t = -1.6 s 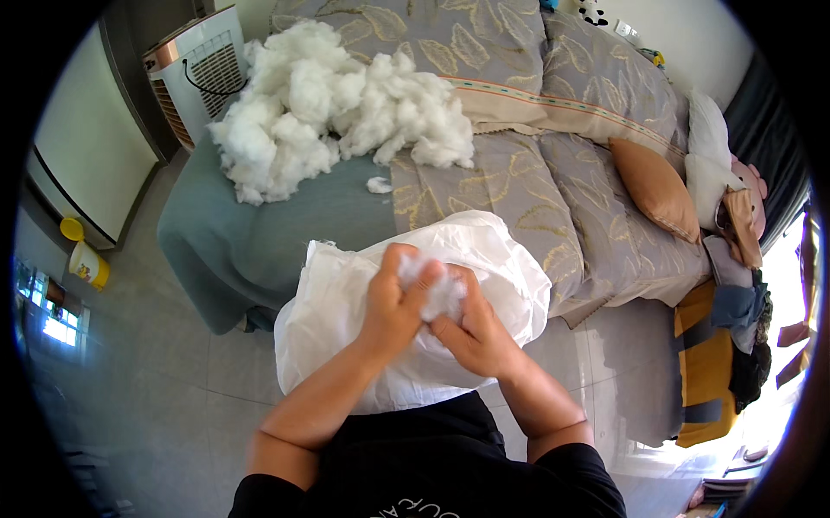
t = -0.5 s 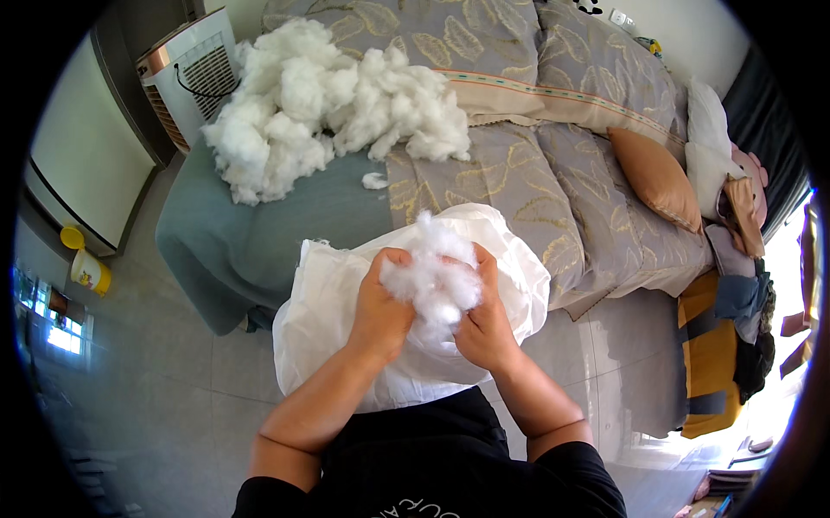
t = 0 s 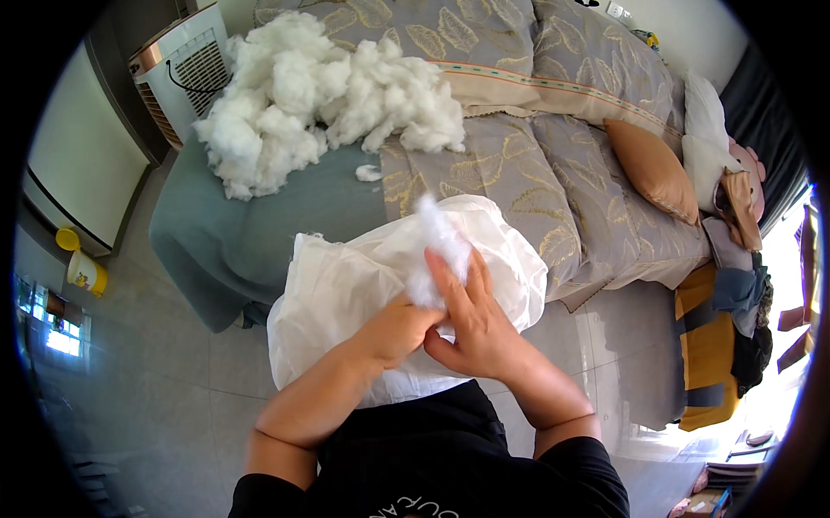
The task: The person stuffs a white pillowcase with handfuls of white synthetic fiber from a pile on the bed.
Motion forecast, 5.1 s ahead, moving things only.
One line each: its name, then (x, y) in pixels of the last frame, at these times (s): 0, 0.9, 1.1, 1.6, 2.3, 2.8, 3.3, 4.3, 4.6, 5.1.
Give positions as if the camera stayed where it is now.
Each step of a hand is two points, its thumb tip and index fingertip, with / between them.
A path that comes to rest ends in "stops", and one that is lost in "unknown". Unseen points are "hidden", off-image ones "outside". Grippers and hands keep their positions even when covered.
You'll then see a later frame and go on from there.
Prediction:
white pillowcase: (396, 295) (408, 303) (411, 303) (352, 264) (379, 286) (365, 276) (363, 271) (375, 307) (375, 296) (375, 296)
handful of white fiber: (438, 256) (419, 298) hidden hidden hidden hidden hidden hidden hidden hidden
handful of white fiber: hidden hidden hidden hidden hidden hidden hidden hidden (320, 156) (408, 107)
left hand: (449, 302)/(448, 273) (386, 320)/(387, 296) (348, 283)/(361, 280) (178, 239)/(163, 222) (341, 249)/(338, 242) (295, 206)/(281, 196) (270, 158)/(259, 149) (358, 282)/(361, 255) (296, 180)/(291, 167) (311, 172)/(298, 166)
right hand: (444, 314)/(439, 254) (446, 330)/(428, 310) (435, 322)/(425, 303) (426, 279)/(422, 239) (385, 263)/(389, 233) (361, 188)/(359, 182) (373, 184)/(372, 179) (328, 166)/(358, 153) (331, 160)/(334, 162) (424, 104)/(402, 89)

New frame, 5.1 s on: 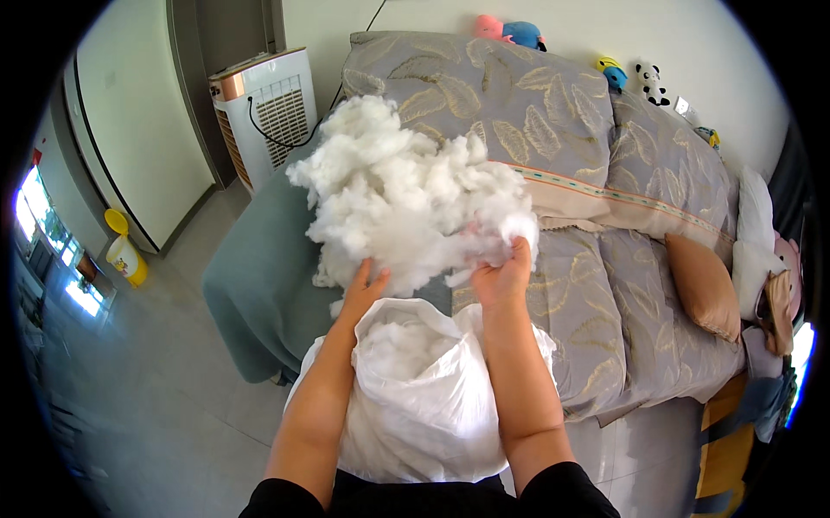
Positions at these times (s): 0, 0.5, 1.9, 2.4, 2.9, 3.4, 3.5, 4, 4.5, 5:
white pillowcase: (421, 395) (421, 395) (421, 395) (421, 395) (424, 407) (429, 421) (427, 421) (416, 407) stops
handful of white fiber: (495, 236) (428, 293) (428, 333) (453, 299) (431, 381) hidden hidden hidden hidden hidden
handful of white fiber: hidden hidden hidden hidden hidden hidden hidden (377, 258) (458, 253) (400, 288)
left hand: (384, 272)/(371, 257) (429, 310)/(411, 268) (397, 310)/(391, 286) (411, 315)/(414, 306) (435, 401)/(445, 359) (439, 446)/(446, 418) (436, 439)/(442, 414) (365, 283)/(364, 248) (364, 300)/(366, 273) (404, 286)/(396, 272)
right hand: (512, 236)/(492, 213) (425, 340)/(419, 299) (503, 304)/(496, 301) (501, 296)/(501, 272) (456, 399)/(448, 391) (496, 304)/(494, 294) (492, 312)/(493, 304) (377, 277)/(398, 236) (457, 266)/(461, 255) (405, 287)/(419, 275)

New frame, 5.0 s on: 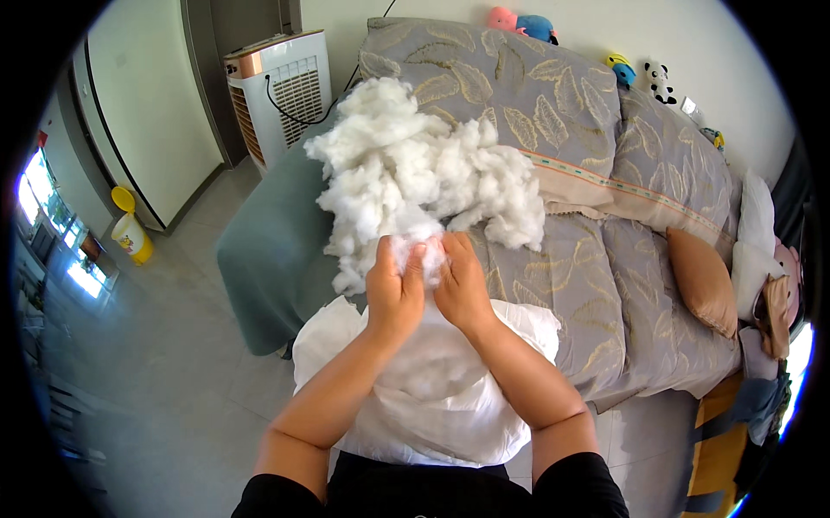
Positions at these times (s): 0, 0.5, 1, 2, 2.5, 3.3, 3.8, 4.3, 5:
handful of white fiber: (418, 250) (436, 273) (421, 365) hidden hidden hidden hidden hidden hidden
handful of white fiber: hidden hidden hidden hidden (401, 232) (439, 266) (442, 288) (444, 289) (427, 363)
left hand: (422, 247)/(414, 235) (419, 282)/(418, 273) (410, 387)/(409, 374) (376, 268)/(373, 247) (399, 225)/(394, 215) (440, 278)/(454, 277) (412, 279)/(431, 276) (404, 266)/(403, 266) (412, 392)/(410, 387)
right hand: (423, 249)/(435, 239) (430, 280)/(439, 264) (436, 388)/(435, 369) (430, 394)/(428, 369) (447, 351)/(446, 316) (448, 288)/(447, 258) (430, 300)/(442, 286) (481, 269)/(480, 255) (434, 403)/(428, 373)

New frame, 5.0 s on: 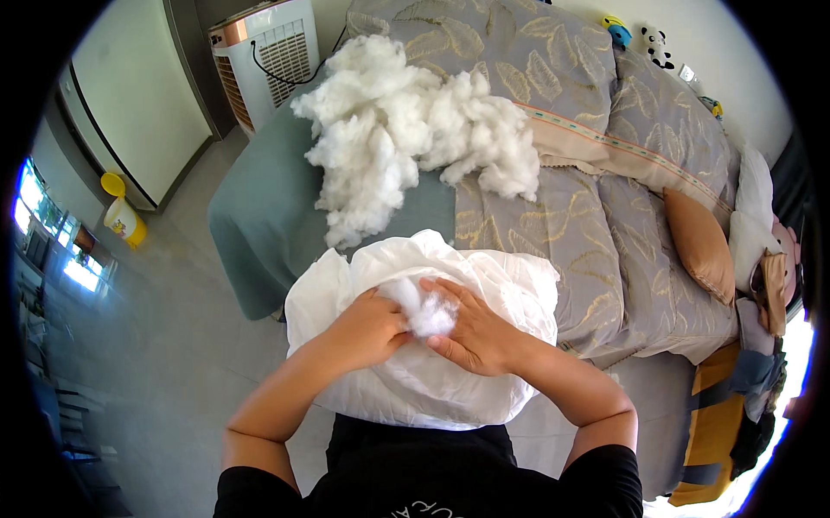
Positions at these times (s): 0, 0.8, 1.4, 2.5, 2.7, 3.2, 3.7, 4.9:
handful of white fiber: hidden hidden hidden (436, 177) (475, 166) (408, 197) (422, 235) (418, 236)
left hand: (407, 339)/(405, 334) (392, 312)/(396, 304) (403, 307)/(405, 300) (399, 204)/(401, 162) (405, 211)/(402, 185) (395, 204)/(390, 184) (382, 233)/(381, 216) (378, 212)/(380, 204)
right hand: (430, 348)/(423, 318) (431, 341)/(412, 326) (418, 335)/(421, 333) (443, 184)/(446, 174) (489, 179)/(483, 170) (403, 250)/(407, 234) (475, 220)/(478, 217) (469, 222)/(478, 181)

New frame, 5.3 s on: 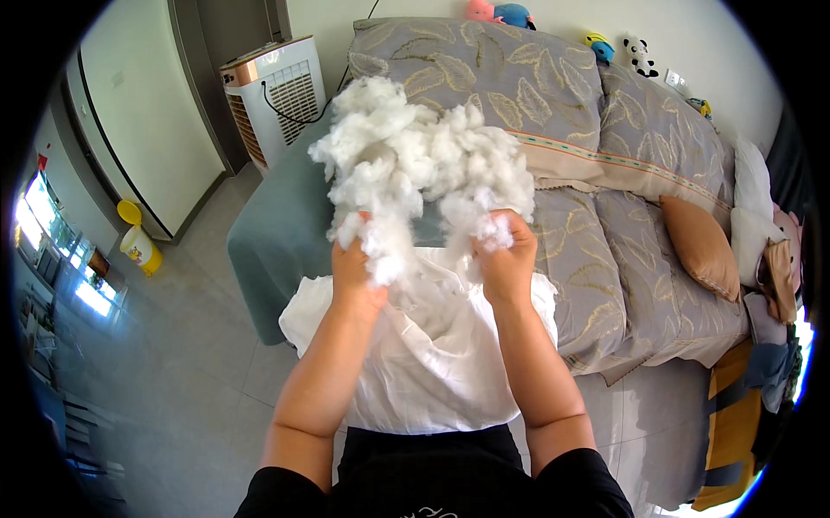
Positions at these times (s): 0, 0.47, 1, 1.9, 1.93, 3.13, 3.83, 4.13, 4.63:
handful of white fiber: (421, 242) (424, 246) (433, 235) (444, 250) (447, 246) (426, 236) (422, 233) (443, 228) (408, 341)
left hand: (375, 222)/(377, 214) (364, 217)/(377, 212) (375, 222)/(388, 216) (395, 218)/(409, 222) (393, 214)/(404, 220) (398, 220)/(414, 227) (422, 238)/(423, 225) (389, 250)/(389, 219) (389, 373)/(392, 355)
right hand: (459, 244)/(466, 224) (457, 249)/(463, 231) (456, 243)/(467, 212) (438, 259)/(442, 241) (448, 255)/(451, 238) (422, 270)/(422, 230) (413, 264)/(418, 232) (449, 243)/(451, 223) (433, 368)/(423, 348)

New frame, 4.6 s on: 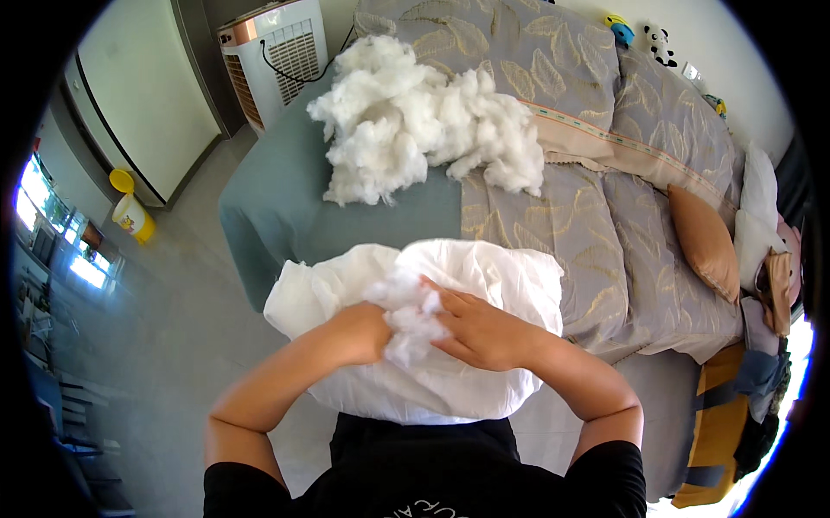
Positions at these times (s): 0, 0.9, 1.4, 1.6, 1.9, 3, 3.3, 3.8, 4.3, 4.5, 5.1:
white pillowcase: (421, 334) (411, 332) (399, 315) (405, 318) (397, 303) (409, 333) stops
handful of white fiber: (410, 315) (390, 311) hidden hidden hidden hidden hidden hidden hidden hidden hidden
handful of white fiber: hidden hidden hidden hidden hidden (436, 195) (457, 189) (408, 216) (411, 207) (405, 221) (404, 229)
left hand: (387, 349)/(391, 328) (370, 338)/(371, 323) (359, 314)/(359, 306) (349, 318)/(350, 312) (385, 266)/(385, 254) (432, 252)/(414, 184) (390, 207)/(398, 171) (405, 197)/(407, 182) (348, 201)/(359, 186) (405, 208)/(401, 192) (403, 218)/(395, 199)
right hand: (437, 346)/(426, 324) (413, 334)/(410, 277) (397, 325)/(399, 275) (401, 325)/(409, 285) (414, 293)/(425, 270) (472, 183)/(462, 162) (499, 183)/(498, 169) (425, 237)/(424, 200) (508, 181)/(505, 181) (445, 212)/(442, 210) (440, 227)/(439, 209)

